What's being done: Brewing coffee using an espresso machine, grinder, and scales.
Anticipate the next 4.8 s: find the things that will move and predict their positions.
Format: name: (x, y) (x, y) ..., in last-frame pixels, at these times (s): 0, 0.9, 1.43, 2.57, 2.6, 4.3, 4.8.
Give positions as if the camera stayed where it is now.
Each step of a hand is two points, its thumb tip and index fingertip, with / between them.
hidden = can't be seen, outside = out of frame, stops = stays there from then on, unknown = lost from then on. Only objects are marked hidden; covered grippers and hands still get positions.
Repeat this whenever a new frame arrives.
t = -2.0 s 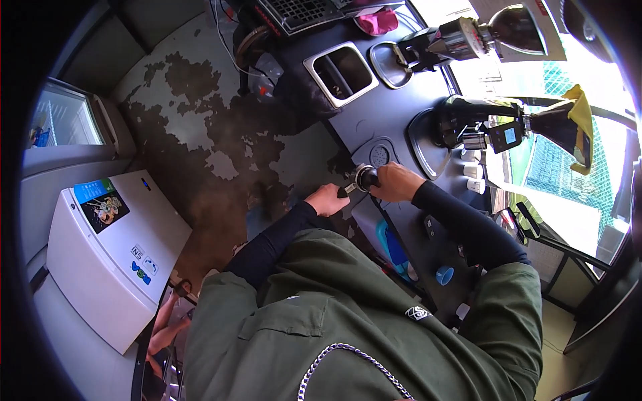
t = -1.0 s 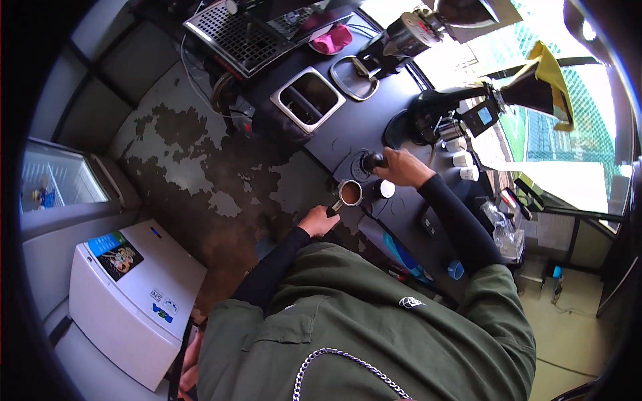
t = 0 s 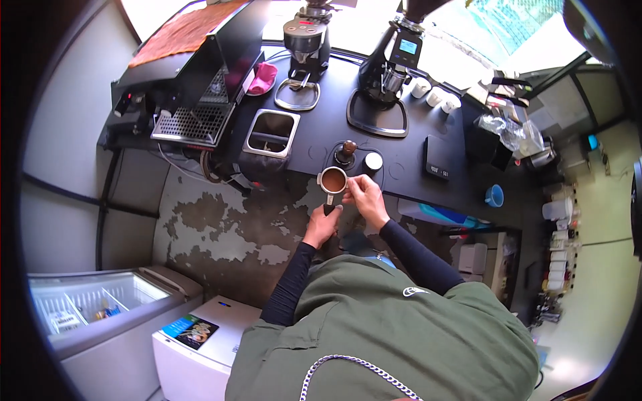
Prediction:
portafilter with black handle: (331, 192) (378, 243) (337, 265) (159, 241) (155, 236) (179, 106) (179, 105)
left hand: (340, 208)/(336, 216) (374, 261)/(359, 263) (354, 279)/(349, 285) (167, 250)/(176, 264) (162, 245)/(171, 259) (90, 151)/(100, 163) (93, 157)/(103, 169)
right hand: (349, 180)/(346, 182) (387, 229)/(383, 225) (371, 226)/(361, 223) (169, 174)/(172, 172) (167, 182)/(172, 181) (171, 101)/(175, 103) (173, 99)/(177, 100)

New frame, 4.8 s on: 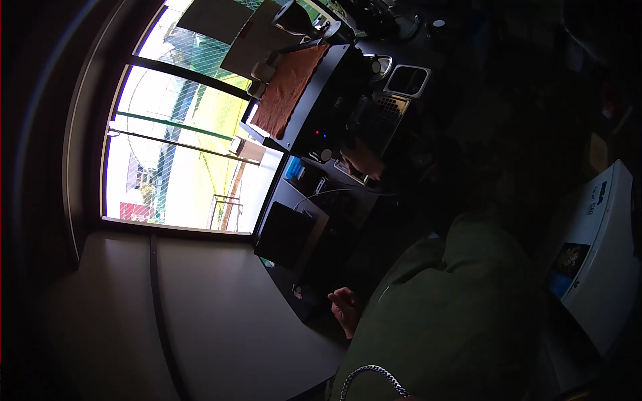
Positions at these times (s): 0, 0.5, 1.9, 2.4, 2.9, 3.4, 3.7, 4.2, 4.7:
portafilter with black handle: (350, 142) (359, 142) (355, 154) (356, 137) hidden hidden hidden hidden hidden
left hand: (326, 296)/(351, 295) (366, 230)/(379, 237) (359, 176)/(370, 180) (346, 171)/(371, 179) (383, 225)/(376, 230) (506, 167)/(505, 173) (469, 32)/(477, 38) (451, 10)/(423, 16) (463, 8)/(443, 31)
right hand: (340, 145)/(342, 146) (357, 156)/(359, 144) (326, 84)/(329, 81) (320, 84)/(326, 84) (334, 93)/(336, 97) (416, 0)/(413, 1) outside outside (462, 5)/outside

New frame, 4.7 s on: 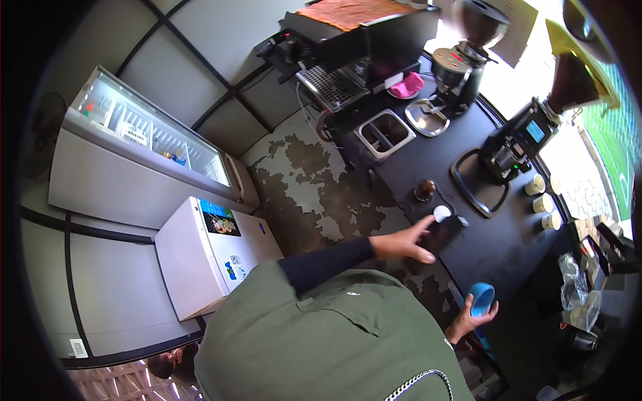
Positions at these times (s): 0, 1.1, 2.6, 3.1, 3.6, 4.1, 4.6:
blue cup: (480, 299) (297, 89) (317, 79) (326, 77) stops
black digital scale: (441, 231) (264, 85) (316, 81) stops
left hand: (429, 262)/(430, 215) (273, 100)/(259, 73) (315, 103)/(328, 70) (323, 112)/(330, 73) (326, 111)/(330, 71) (301, 98)/(303, 73) (282, 94)/(279, 104)
right hand: (470, 296)/(497, 302) (311, 112)/(336, 82) (321, 95)/(349, 88) (329, 88)/(348, 83) (327, 79)/(346, 77) (323, 110)/(336, 95) (322, 115)/(332, 99)

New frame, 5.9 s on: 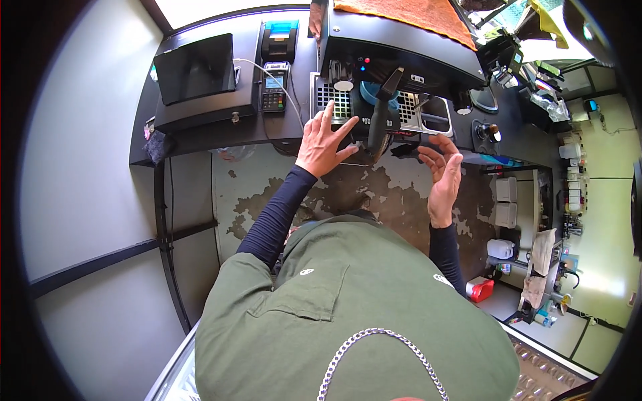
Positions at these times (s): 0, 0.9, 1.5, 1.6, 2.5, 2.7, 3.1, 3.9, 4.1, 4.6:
left hand: (354, 147)/(356, 117) (324, 175)/(315, 162) (370, 120)/(357, 94) (373, 102)/(366, 77) (376, 90)/(373, 71) (377, 90)/(371, 71) (377, 88)/(369, 72) stops
right hand: (462, 156)/(439, 135) (451, 154)/(448, 143) (455, 165)/(452, 159) (457, 152)/(455, 145) (434, 96)/(432, 95) (452, 93)/(451, 97) (435, 84)/(444, 101) stops

